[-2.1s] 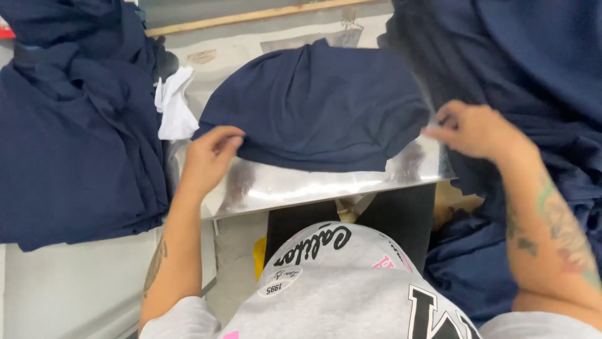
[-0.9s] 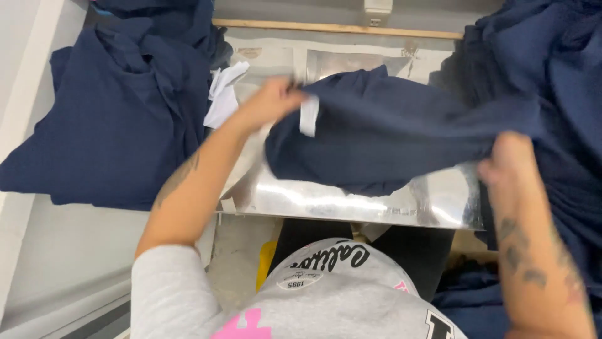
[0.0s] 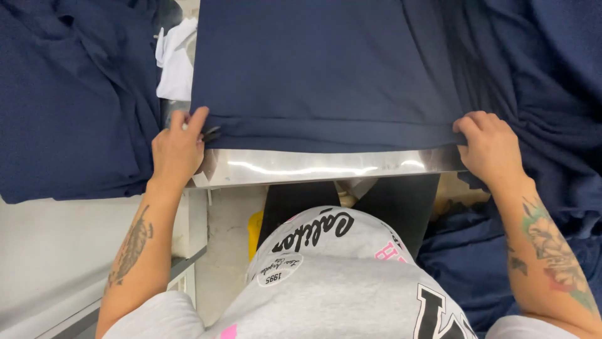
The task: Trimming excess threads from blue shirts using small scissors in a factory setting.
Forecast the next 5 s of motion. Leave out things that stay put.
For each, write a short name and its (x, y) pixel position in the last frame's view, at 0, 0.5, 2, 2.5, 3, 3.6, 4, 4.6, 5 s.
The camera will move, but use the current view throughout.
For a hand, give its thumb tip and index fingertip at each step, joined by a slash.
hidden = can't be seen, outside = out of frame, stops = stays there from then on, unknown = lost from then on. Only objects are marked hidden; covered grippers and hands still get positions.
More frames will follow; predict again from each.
navy blue T-shirt: (325, 71) (329, 72) (324, 154) (318, 139) (310, 131) (311, 131) (313, 127) (326, 134) (312, 127)
small black thread snips: (210, 134) hidden hidden (291, 119) hidden hidden hidden (387, 73) (390, 126)
left hand: (195, 136)/(199, 112) (194, 120)/(199, 115) (171, 107)/(170, 87) (292, 127)/(300, 109) (389, 102)/(395, 81) (382, 100)/(384, 89) (401, 112)/(409, 107) (393, 87)/(391, 73) (386, 139)/(388, 124)
right hand: (472, 144)/(461, 128) (460, 129)/(452, 120) unknown

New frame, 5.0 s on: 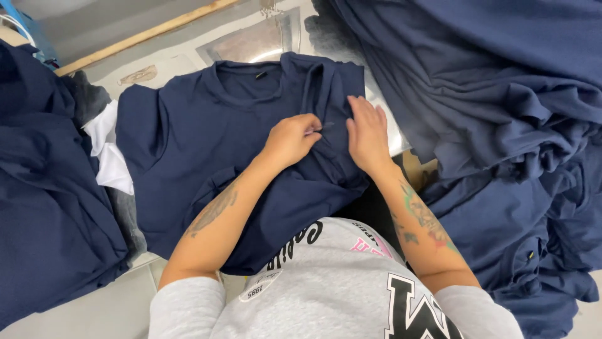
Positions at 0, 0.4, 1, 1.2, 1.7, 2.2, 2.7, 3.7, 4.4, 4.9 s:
navy blue T-shirt: (246, 155) (241, 158) (238, 158) (237, 157) (236, 156) (256, 158) (262, 154) stops
small black thread snips: (320, 128) (276, 138) (288, 140) (299, 150) (300, 150) hidden hidden (253, 47) (289, 71) (283, 68)
left hand: (320, 141)/(318, 127) (290, 143)/(291, 131) (293, 147)/(296, 131) (297, 156)/(299, 137) (297, 157)/(298, 148) (262, 77)/(263, 71) (263, 61)/(261, 59) (276, 54)/(274, 53) (288, 80)/(289, 63) (285, 74)/(284, 58)
right hand: (353, 119)/(351, 101) (336, 125)/(343, 99) (306, 152)/(309, 140) (312, 149)/(316, 145) (315, 146)/(319, 148) (341, 120)/(346, 108) (313, 62)/(313, 63) (298, 69)/(300, 68) (302, 65)/(299, 66) (300, 63)/(296, 64)

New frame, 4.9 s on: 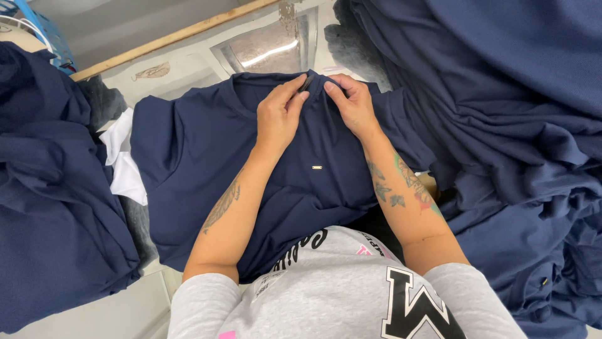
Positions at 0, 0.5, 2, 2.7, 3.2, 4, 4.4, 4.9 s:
navy blue T-shirt: (280, 171) (282, 172) (268, 184) (262, 196) (255, 191) stops
small black thread snips: (305, 86) (290, 71) (280, 88) (288, 131) (294, 163) (289, 162) (286, 163) (290, 166)
left hand: (306, 92)/(306, 76) (310, 80)/(301, 55) (296, 93)/(299, 91) (298, 133)/(297, 129) (304, 157)/(305, 158) (300, 159)/(305, 147) (300, 160)/(302, 153) (303, 164)/(305, 159)
right hand: (323, 81)/(318, 81) (325, 86)/(323, 82) (329, 114)/(311, 113) (322, 136)/(317, 143) (319, 141)/(317, 146) (315, 151)/(307, 154) (310, 159)/(310, 153) (312, 164)/(311, 158)

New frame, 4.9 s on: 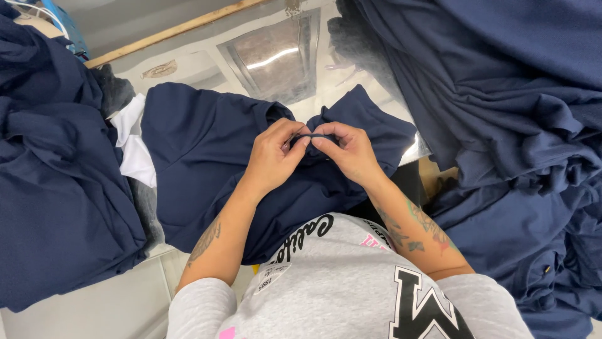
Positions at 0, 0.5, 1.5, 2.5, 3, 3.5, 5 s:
left hand: (307, 139)/(309, 133) (293, 146)/(303, 135) (294, 150)/(304, 141) (290, 148)/(304, 141) (292, 150)/(306, 143) (294, 153)/(306, 145) (301, 138)/(306, 132)
right hand: (315, 140)/(314, 135) (311, 144)/(310, 136) (310, 145)/(308, 139) (308, 147)/(308, 143) (306, 152)/(307, 145) (308, 152)/(310, 148) (314, 140)/(319, 132)

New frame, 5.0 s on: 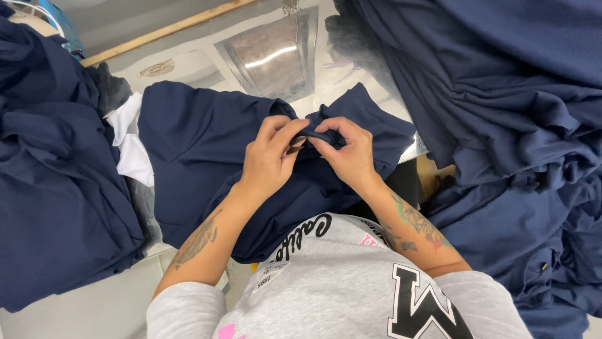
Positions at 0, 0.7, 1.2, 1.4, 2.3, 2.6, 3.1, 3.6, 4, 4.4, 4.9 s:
small black thread snips: (297, 142) (296, 146) (313, 152) (305, 146) (291, 151) (291, 147) (297, 137) (301, 143) (300, 145) (300, 147) (279, 154)
left hand: (299, 135)/(305, 129) (304, 141)/(310, 138) (310, 139)/(310, 138) (308, 136)/(306, 134) (300, 140)/(303, 135) (297, 140)/(298, 138) (301, 144)/(293, 128) (302, 151)/(297, 139) (299, 152)/(296, 142) (299, 153)/(296, 144) (295, 146)/(294, 139)
right hand: (313, 137)/(318, 129) (313, 137)/(319, 131) (314, 134)/(316, 135) (314, 135)/(316, 134) (314, 137)/(325, 126) (312, 139)/(324, 129) (320, 136)/(332, 128) (319, 137)/(328, 127) stops

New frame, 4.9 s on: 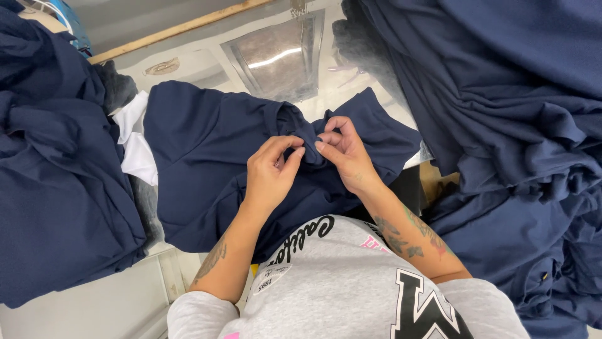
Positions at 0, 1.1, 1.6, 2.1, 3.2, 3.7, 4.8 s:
left hand: (301, 149)/(300, 142) (297, 150)/(300, 148) (299, 150)/(302, 145) (301, 150)/(302, 151) (296, 145)/(297, 146) (302, 147)/(304, 143) (303, 156)/(306, 164)

